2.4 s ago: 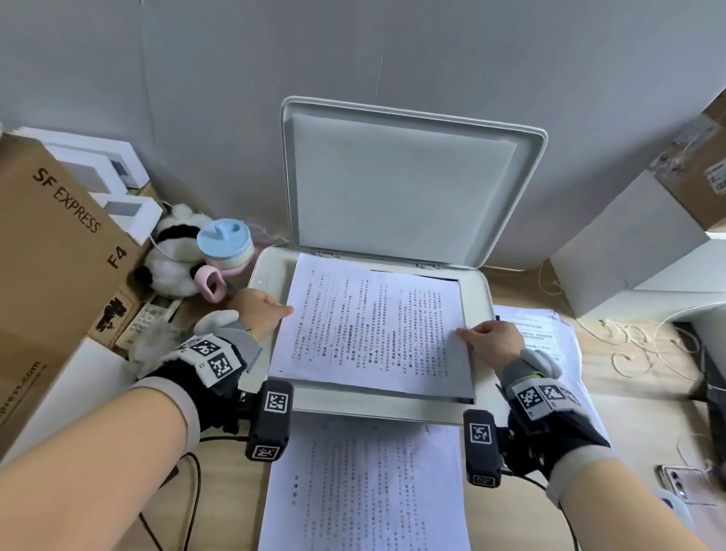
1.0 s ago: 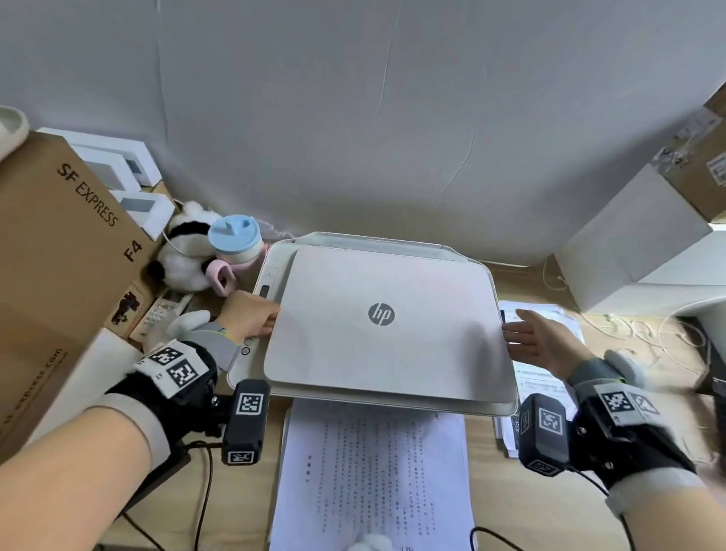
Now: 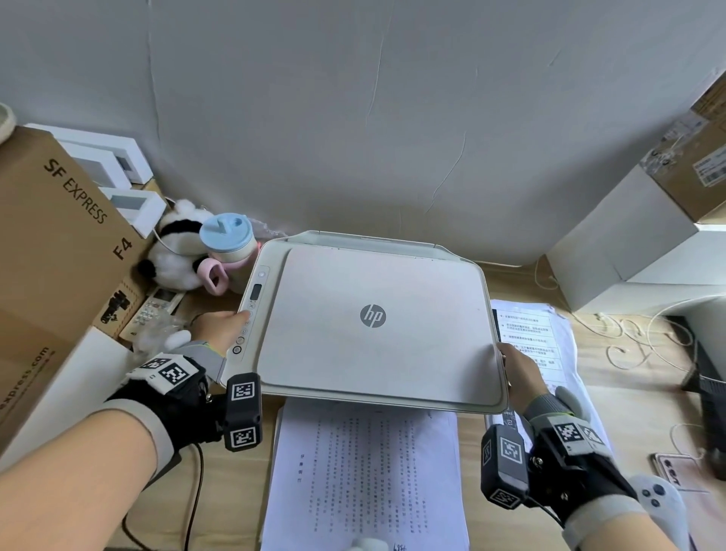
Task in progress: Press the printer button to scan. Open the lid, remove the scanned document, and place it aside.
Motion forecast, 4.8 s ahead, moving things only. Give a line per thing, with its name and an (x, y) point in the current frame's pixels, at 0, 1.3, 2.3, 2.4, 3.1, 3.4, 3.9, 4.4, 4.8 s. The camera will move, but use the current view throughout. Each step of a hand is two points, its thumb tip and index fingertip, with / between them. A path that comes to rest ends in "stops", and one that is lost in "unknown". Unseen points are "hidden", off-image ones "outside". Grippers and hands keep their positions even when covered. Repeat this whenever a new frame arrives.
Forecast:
white HP scanner lid: (377, 320) (377, 320) (377, 320) (377, 320) (377, 320) (377, 320) (377, 320) (403, 205) (400, 180)
left hand: (245, 314)/(244, 326) (230, 331)/(234, 333) (231, 332)/(233, 332) (230, 332)/(233, 332) (229, 331)/(239, 333) (228, 329)/(236, 321) (264, 310)/(275, 309) (271, 170)/(277, 180) (292, 155)/(293, 152)
right hand: (497, 349)/(491, 357) (503, 376)/(492, 374) (501, 374)/(489, 365) (503, 375)/(489, 367) (504, 374)/(491, 364) (504, 376)/(488, 366) (501, 355)/(490, 346) (518, 323)/(500, 317) (497, 312)/(481, 305)

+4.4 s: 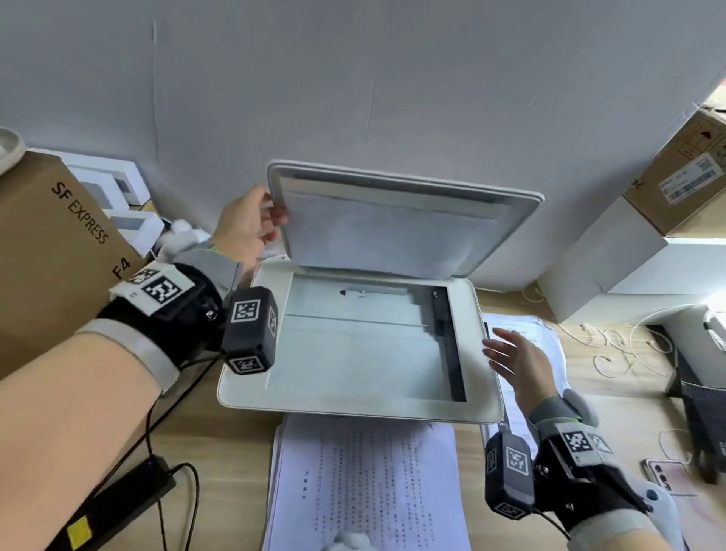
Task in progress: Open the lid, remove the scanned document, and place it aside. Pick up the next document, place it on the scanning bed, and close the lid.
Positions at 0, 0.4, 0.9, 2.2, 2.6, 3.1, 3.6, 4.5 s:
white HP scanner lid: (397, 223) (392, 200) stops
printed paper sheet: (391, 236) (391, 236) (408, 227) (563, 362) (538, 381) (523, 367) stops
printed sheet with handwritten notes: (366, 483) (366, 483) (366, 483) (366, 483) (366, 483) (366, 483) (367, 485) (334, 507)
left hand: (271, 192)/(277, 201) (291, 178)/(290, 175) (331, 250)/(336, 239) (269, 322)/(287, 310) (254, 356)/(268, 350) (262, 471)/(267, 481) (284, 477)/(275, 476) (253, 486)/(253, 471)
right hand: (509, 334)/(492, 329) (488, 323)/(473, 317) (484, 329)/(470, 326) (556, 435)/(557, 440) (548, 437)/(551, 441) (489, 467)/(483, 470) (455, 483)/(447, 487) (432, 490)/(434, 483)

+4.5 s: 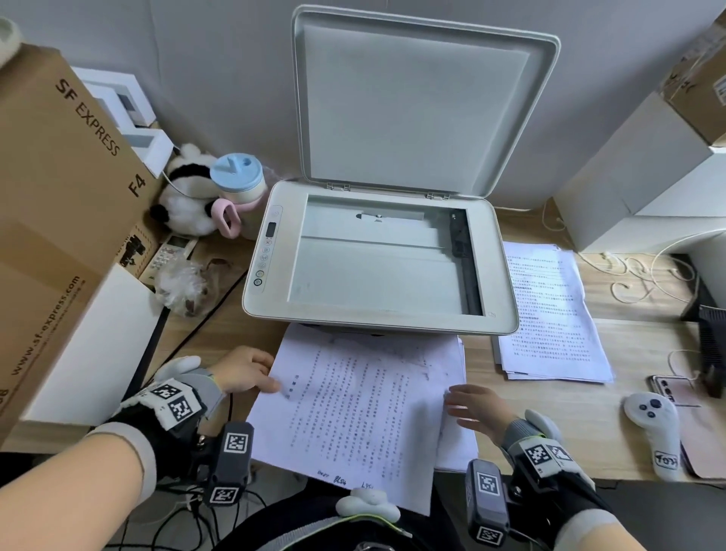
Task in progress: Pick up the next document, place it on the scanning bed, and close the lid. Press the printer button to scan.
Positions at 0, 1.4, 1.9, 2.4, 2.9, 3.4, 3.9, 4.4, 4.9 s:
white HP scanner lid: (416, 105) (416, 105) (416, 104) (411, 194) (392, 252) stops
printed sheet with handwritten notes: (354, 411) (386, 258) (383, 395) stops
left hand: (281, 388)/(280, 376) (306, 241)/(295, 245) (305, 126)/(288, 90) (294, 167)/(298, 168) (287, 251)/(286, 253) (269, 254)/(265, 262) (264, 248)/(263, 260) (249, 266)/(261, 275) (245, 266)/(251, 265)
right hand: (445, 396)/(447, 391) (471, 262)/(474, 270) (521, 148)/(533, 131) (542, 183)/(529, 185) (520, 258)/(508, 266) (506, 278)/(498, 282) (510, 282)/(497, 289) (514, 313)/(502, 294) (513, 312)/(503, 296)

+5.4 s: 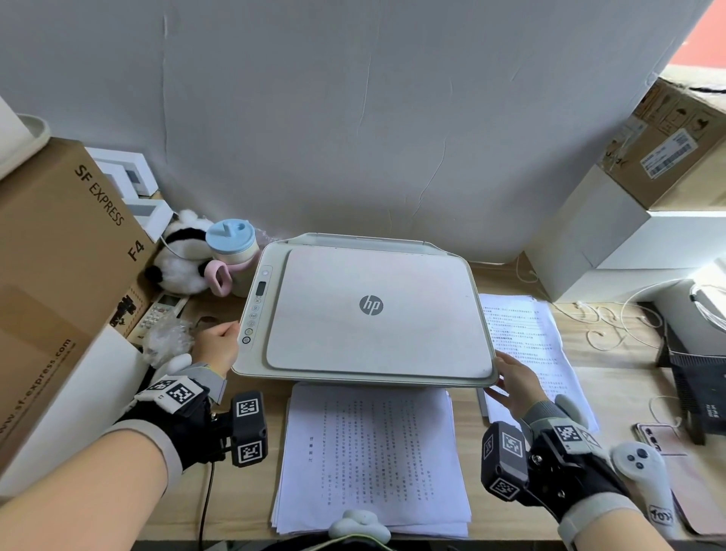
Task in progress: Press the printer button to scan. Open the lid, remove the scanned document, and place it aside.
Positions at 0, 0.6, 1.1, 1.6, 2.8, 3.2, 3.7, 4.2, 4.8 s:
white HP scanner lid: (374, 310) (374, 310) (374, 310) (374, 310) (390, 178) stops
printed sheet with handwritten notes: (371, 456) (371, 456) (371, 456) (371, 456) (381, 200) (377, 245) (376, 288) (411, 294) (556, 329)
left hand: (234, 325)/(239, 323) (235, 325)/(237, 322) (237, 324)/(239, 322) (238, 314)/(246, 311) (289, 153)/(291, 153) (280, 218)/(295, 233) (291, 314)/(295, 297) (317, 314)/(325, 300) (343, 304)/(353, 298)
right hand: (492, 365)/(483, 350) (489, 364)/(482, 351) (490, 362)/(483, 349) (491, 359)/(489, 341) (487, 295)/(474, 292) (486, 296)/(470, 297) (458, 309)/(452, 315) (481, 322)/(470, 329) (554, 406)/(553, 401)

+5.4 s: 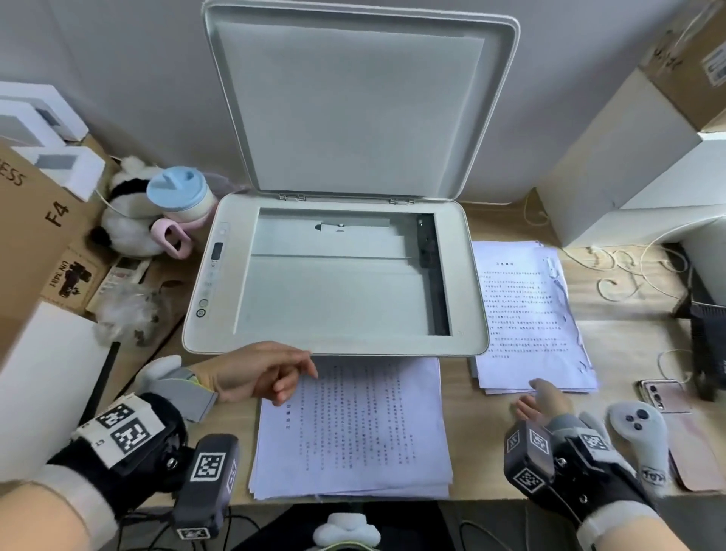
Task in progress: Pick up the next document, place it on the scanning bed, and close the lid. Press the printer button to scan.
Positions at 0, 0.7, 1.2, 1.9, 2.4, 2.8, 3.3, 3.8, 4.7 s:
white HP scanner lid: (358, 105) (358, 105) (358, 105) (358, 105) (358, 105) (358, 105) (358, 105) (360, 100) (350, 268)
printed paper sheet: (352, 426) (352, 426) (344, 422) (340, 436) (346, 313) (349, 279) (347, 272) (347, 272) hidden
left hand: (316, 358)/(316, 381) (259, 395)/(265, 396) (256, 399)/(249, 395) (241, 418)/(255, 399) (246, 291)/(258, 280) (252, 255)/(250, 259) (259, 246)/(245, 250) (224, 98)/(230, 83) (239, 282)/(236, 279)
right hand: (529, 384)/(527, 387) (438, 393)/(430, 395) (438, 398)/(433, 400) (432, 413)/(438, 411) (437, 311)/(444, 311) (432, 270)/(443, 287) (429, 266)/(450, 274) (461, 234)/(456, 244) (479, 279)/(470, 284)

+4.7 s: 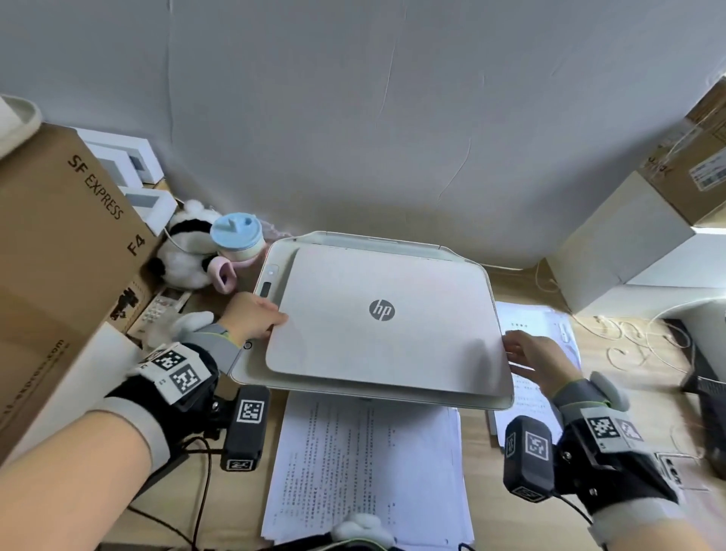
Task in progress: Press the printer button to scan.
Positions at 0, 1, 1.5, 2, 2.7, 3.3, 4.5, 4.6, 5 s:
left hand: (284, 321)/(282, 318) (263, 312)/(256, 320) (236, 314)/(251, 328) (237, 319)/(251, 313) stops
right hand: (505, 337)/(496, 341) (503, 352)/(501, 352) (503, 354)/(500, 359) (510, 372)/(499, 349) (510, 372)/(499, 357) stops

